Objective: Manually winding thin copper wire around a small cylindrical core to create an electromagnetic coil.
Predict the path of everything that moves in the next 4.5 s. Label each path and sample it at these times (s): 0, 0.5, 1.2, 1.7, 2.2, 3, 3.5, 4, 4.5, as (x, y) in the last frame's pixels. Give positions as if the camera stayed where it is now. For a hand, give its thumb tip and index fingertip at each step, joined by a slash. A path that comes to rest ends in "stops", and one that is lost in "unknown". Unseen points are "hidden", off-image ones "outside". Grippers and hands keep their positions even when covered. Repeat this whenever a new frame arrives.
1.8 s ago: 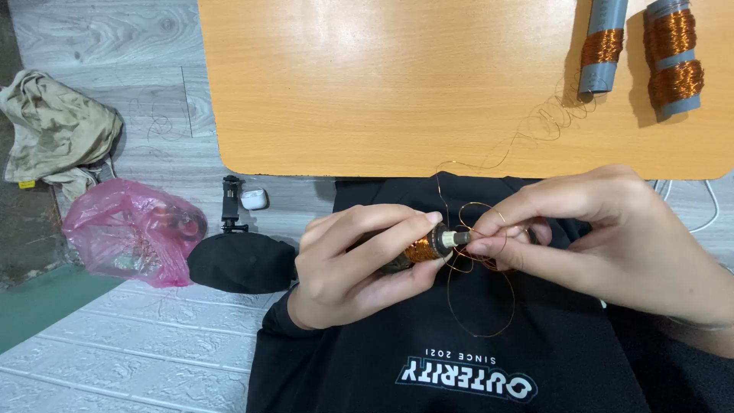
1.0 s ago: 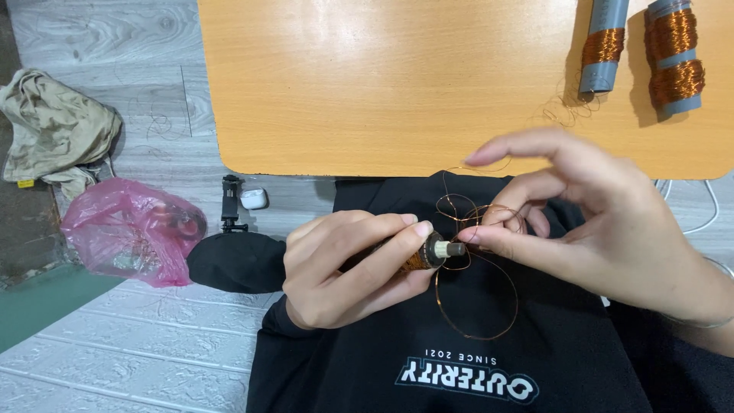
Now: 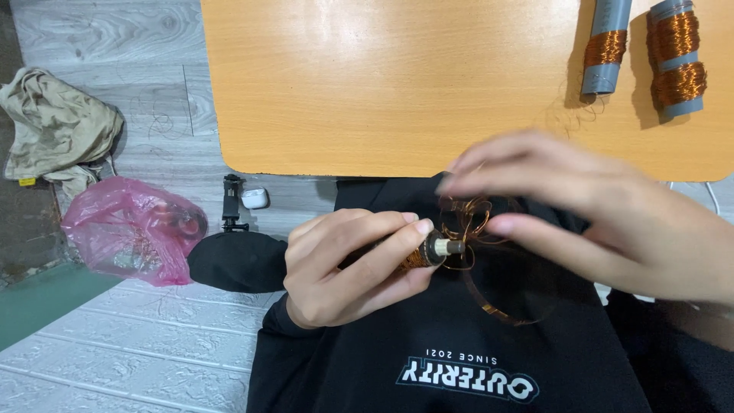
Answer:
dark cylindrical core with copper coil: (413, 252) (405, 246) (414, 253) (408, 232) (426, 212) (399, 207) (397, 231) (409, 226) (362, 217)
loose thin copper wire: (470, 224) (476, 223) (466, 264) (438, 271) (458, 228) (468, 202) (482, 237) (481, 231) (489, 218)
left hand: (433, 251)/(423, 228) (431, 242)/(412, 223) (431, 245)/(425, 226) (425, 226)/(415, 204) (440, 206)/(430, 189) (411, 184)/(401, 180) (425, 227)/(406, 203) (436, 224)/(417, 199) (395, 204)/(364, 181)
right hand: (506, 227)/(449, 190) (502, 250)/(478, 187) (492, 226)/(450, 233) (476, 260)/(447, 244) (455, 263)/(492, 194) (491, 220)/(513, 214) (507, 260)/(509, 253) (474, 259)/(489, 270) (506, 248)/(511, 236)

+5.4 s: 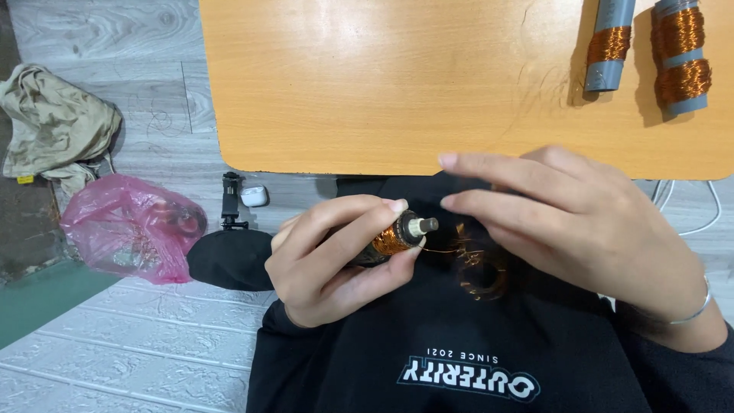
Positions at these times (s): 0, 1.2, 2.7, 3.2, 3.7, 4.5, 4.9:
dark cylindrical core with copper coil: (385, 240) (398, 224) (442, 194) (458, 236) (436, 213) (468, 192) (474, 187)
loose thin copper wire: (479, 262) (467, 223) (557, 160) (507, 160) (500, 180) (545, 177) (558, 166)
left hand: (418, 238)/(393, 208) (425, 220)/(406, 195) (457, 196)/(447, 172) (472, 241)/(463, 215) (469, 229)/(465, 186) (485, 197)/(475, 166) (489, 191)/(479, 156)
right hand: (485, 213)/(451, 196) (488, 296)/(459, 280) (511, 218)/(494, 204) (475, 221)/(482, 205) (487, 215)/(479, 206) (512, 206)/(506, 194) (512, 211)/(500, 190)

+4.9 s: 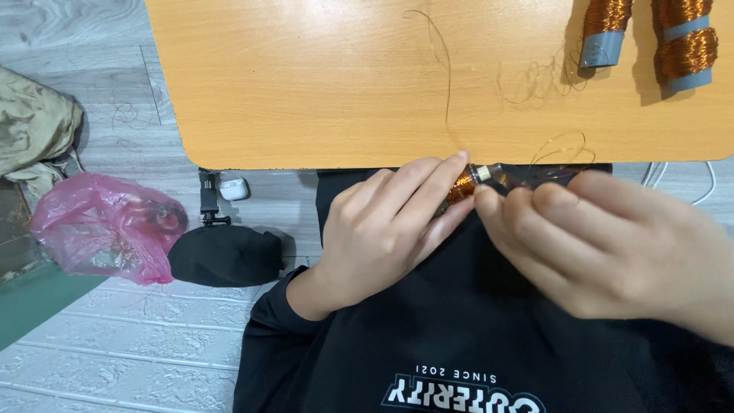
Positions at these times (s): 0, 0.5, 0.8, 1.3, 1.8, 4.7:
dark cylindrical core with copper coil: (456, 189) (450, 206) (436, 212) (424, 240) (423, 240) (327, 236)
loose thin copper wire: (550, 165) (531, 189) (504, 196) (523, 244) (499, 218) (421, 223)
left hand: (474, 193)/(461, 154) (470, 207)/(464, 176) (459, 213)/(449, 182) (457, 245)/(452, 212) (456, 245)/(451, 214) (362, 222)/(332, 199)
right hand: (499, 216)/(485, 194) (507, 216)/(499, 204) (540, 235)/(529, 182) (588, 281)/(542, 190) (507, 203)/(508, 213) unknown

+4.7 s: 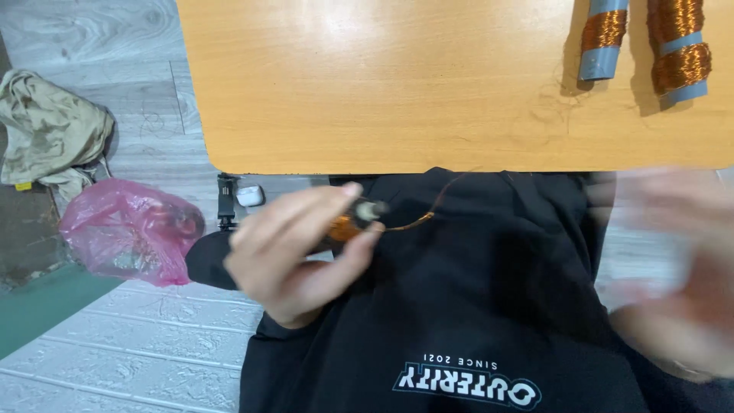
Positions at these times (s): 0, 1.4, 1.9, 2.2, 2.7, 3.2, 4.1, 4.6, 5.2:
dark cylindrical core with copper coil: (342, 226) (420, 232) (449, 225) (440, 247) (421, 224) (434, 205) (428, 270) (411, 217) (428, 238)
loose thin copper wire: (427, 216) (509, 172) (521, 163) (514, 164) (505, 161) (513, 174) (447, 233) (510, 169) (497, 167)
left hand: (373, 215)/(347, 192) (438, 246)/(436, 202) (443, 232)/(456, 203) (430, 262)/(443, 229) (433, 240)/(429, 201) (433, 207)/(430, 181) (433, 284)/(433, 248) (432, 232)/(425, 187) (435, 241)/(443, 214)

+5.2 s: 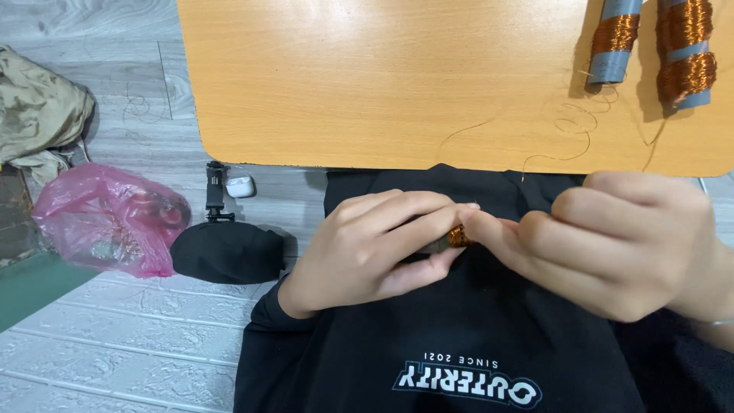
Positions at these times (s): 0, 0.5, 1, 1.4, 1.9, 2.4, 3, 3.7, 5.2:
dark cylindrical core with copper coil: (450, 236) (452, 253) (439, 212) (456, 207) (452, 250) (427, 195) (400, 211) (347, 198) (409, 198)
loose thin copper wire: (528, 165) (517, 134) (522, 161) (583, 186) (505, 134) (509, 131) (498, 212) (479, 198) (546, 94)
left hand: (456, 239)/(468, 212) (459, 270)/(455, 224) (454, 226)/(456, 182) (457, 214)/(460, 181) (454, 262)/(458, 235) (445, 210)/(447, 165) (427, 224)/(417, 178) (376, 210)/(358, 168) (431, 216)/(421, 168)
right hand: (487, 208)/(478, 212) (480, 211)/(466, 201) (497, 219)/(477, 216) (484, 218)/(485, 223) (479, 224)/(472, 217) (471, 196)/(470, 194) (476, 243)/(506, 186) (497, 224)/(502, 216) (482, 207)/(463, 197)

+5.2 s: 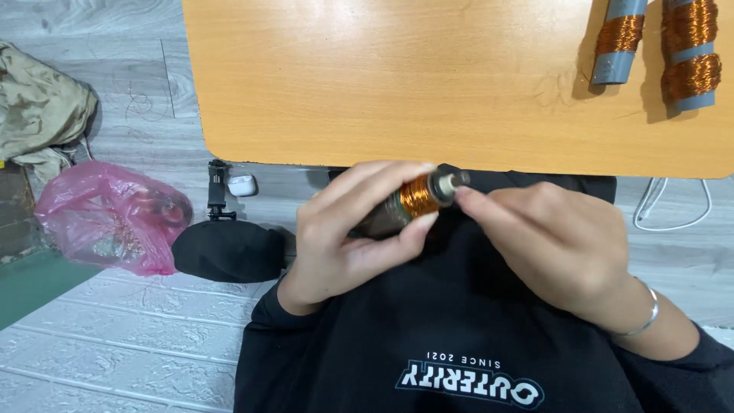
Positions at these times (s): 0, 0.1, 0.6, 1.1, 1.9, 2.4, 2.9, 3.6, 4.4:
dark cylindrical core with copper coil: (411, 200) (414, 194) (455, 231) (461, 260) (436, 221) (446, 208) (450, 228) (450, 233) (448, 254)
loose thin copper wire: (548, 96) (531, 87) (519, 93) (512, 94) (516, 101) (524, 103) (522, 103) (518, 104) (531, 97)
left hand: (433, 217)/(423, 170) (431, 210)/(424, 162) (460, 237)/(468, 209) (460, 271)/(470, 239) (444, 257)/(462, 191) (446, 241)/(465, 176) (442, 253)/(467, 193) (437, 257)/(469, 202) (435, 268)/(452, 240)
right hand: (484, 209)/(465, 199) (479, 210)/(454, 198) (503, 235)/(481, 230) (479, 231)/(472, 220) (484, 215)/(486, 212) (497, 215)/(499, 231) (499, 222)/(487, 235) (488, 227)/(481, 237) (475, 228)/(466, 222)

